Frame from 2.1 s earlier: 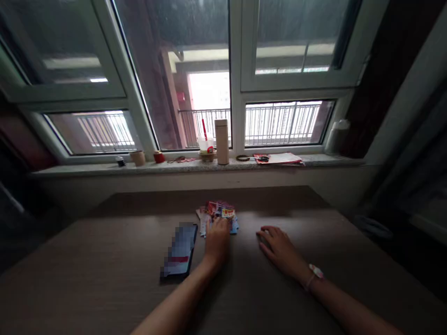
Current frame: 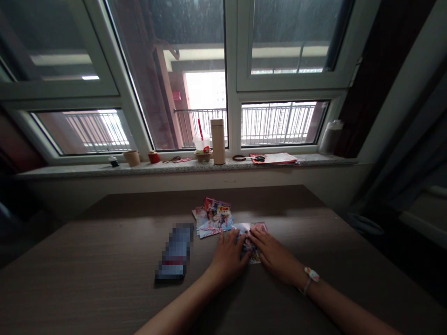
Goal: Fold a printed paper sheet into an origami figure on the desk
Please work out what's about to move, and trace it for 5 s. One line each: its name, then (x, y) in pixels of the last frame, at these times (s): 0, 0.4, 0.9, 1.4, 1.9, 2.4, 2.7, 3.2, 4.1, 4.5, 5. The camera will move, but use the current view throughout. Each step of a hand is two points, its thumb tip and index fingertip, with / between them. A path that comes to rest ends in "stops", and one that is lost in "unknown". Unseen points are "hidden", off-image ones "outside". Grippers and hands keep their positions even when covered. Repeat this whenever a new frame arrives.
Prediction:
left hand: (249, 253)/(246, 237) (250, 254)/(247, 236) (250, 256)/(252, 236) (250, 255)/(248, 236) (249, 255)/(251, 242) (248, 266)/(249, 243) (247, 265)/(248, 246) (247, 252)/(248, 245) (240, 243)/(245, 227) (242, 244)/(246, 242) (240, 244)/(245, 240)
right hand: (259, 251)/(247, 236) (255, 256)/(250, 234) (258, 254)/(248, 239) (257, 255)/(252, 235) (257, 256)/(254, 237) (263, 266)/(255, 242) (263, 265)/(257, 247) (266, 261)/(260, 251) (265, 237)/(260, 234) (262, 246)/(257, 241) (261, 244)/(255, 237)

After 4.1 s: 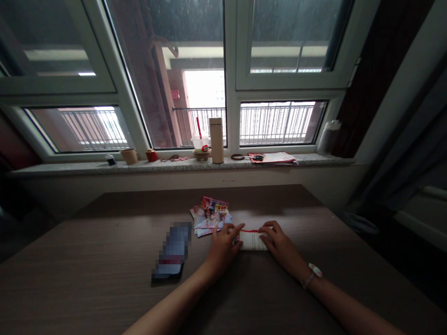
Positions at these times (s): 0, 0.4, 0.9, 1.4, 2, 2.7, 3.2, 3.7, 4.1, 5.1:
left hand: (237, 241)/(242, 226) (239, 243)/(244, 241) (238, 243)/(242, 238) (239, 243)/(243, 238) (239, 242)/(242, 238) (238, 243)/(241, 237) stops
right hand: (262, 235)/(257, 233) (259, 245)/(254, 239) stops

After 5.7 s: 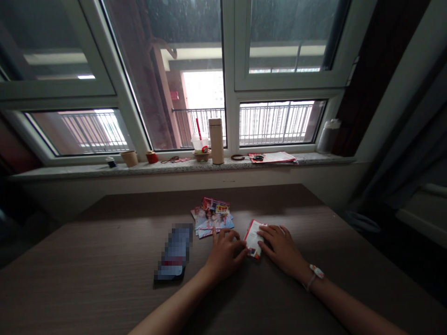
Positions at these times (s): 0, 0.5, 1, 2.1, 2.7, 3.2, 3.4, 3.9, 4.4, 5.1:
left hand: (246, 250)/(248, 246) (244, 251)/(246, 245) (244, 251)/(246, 243) (244, 250)/(246, 243) (248, 241)/(250, 232) (248, 242)/(251, 232) (248, 241)/(251, 230) stops
right hand: (260, 242)/(256, 235) (262, 242)/(252, 234) (262, 243)/(252, 235) (262, 243)/(251, 234) (262, 242)/(251, 233) (262, 242)/(254, 232) (261, 242)/(253, 232) (262, 244)/(256, 233) (264, 233)/(259, 230) (264, 245)/(260, 230)

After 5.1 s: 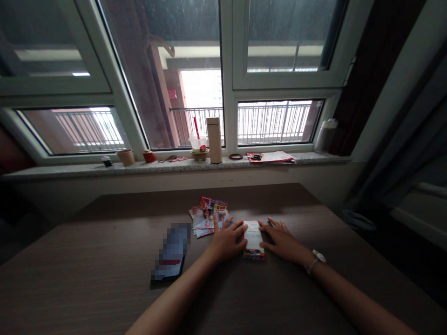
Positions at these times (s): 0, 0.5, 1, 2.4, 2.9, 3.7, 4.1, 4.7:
left hand: (246, 241)/(248, 227) (247, 241)/(249, 227) (244, 238)/(246, 222) (242, 238)/(239, 233) (237, 231)/(237, 234) (236, 231)/(239, 229) (243, 237)/(241, 238) (248, 245)/(241, 237)
right hand: (262, 244)/(258, 229) (263, 259)/(257, 231) (260, 252)/(255, 235) (260, 237)/(261, 237) (259, 237)/(262, 237) (259, 239)/(252, 238) stops

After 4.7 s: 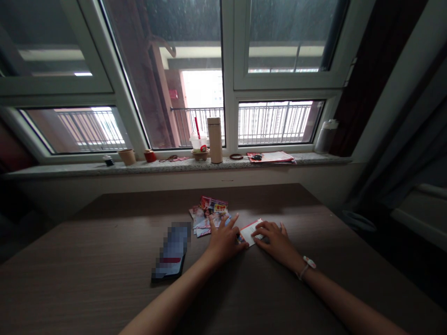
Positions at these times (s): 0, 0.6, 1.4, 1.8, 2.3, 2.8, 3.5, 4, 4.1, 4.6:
left hand: (247, 245)/(241, 237) (246, 248)/(239, 236) (237, 247)/(238, 238) (244, 246)/(237, 237) (241, 246)/(237, 238) (239, 248)/(237, 237) (238, 249)/(238, 237) (249, 246)/(239, 235) stops
right hand: (256, 239)/(253, 237) (253, 241)/(254, 238) (254, 240)/(253, 240) (251, 242)/(254, 241) (259, 241)/(253, 235) (270, 242)/(260, 231) (274, 240)/(263, 231) (258, 242)/(263, 233) (258, 242)/(263, 233) (257, 243)/(258, 230)

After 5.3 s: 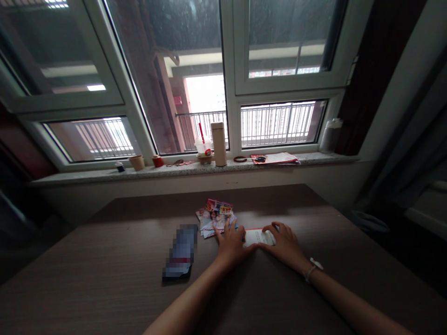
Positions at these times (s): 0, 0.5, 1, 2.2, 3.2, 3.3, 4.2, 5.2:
left hand: (255, 243)/(244, 235) (252, 247)/(244, 236) (246, 246)/(242, 237) (252, 246)/(243, 237) (256, 245)/(245, 231) (255, 246)/(245, 232) (246, 248)/(244, 230) (243, 247)/(240, 230)
right hand: (260, 242)/(264, 233) (262, 243)/(263, 232) (271, 244)/(264, 231) (264, 244)/(268, 232) (261, 241)/(267, 232) (262, 242)/(267, 231) (277, 243)/(267, 231) (279, 241)/(267, 232)

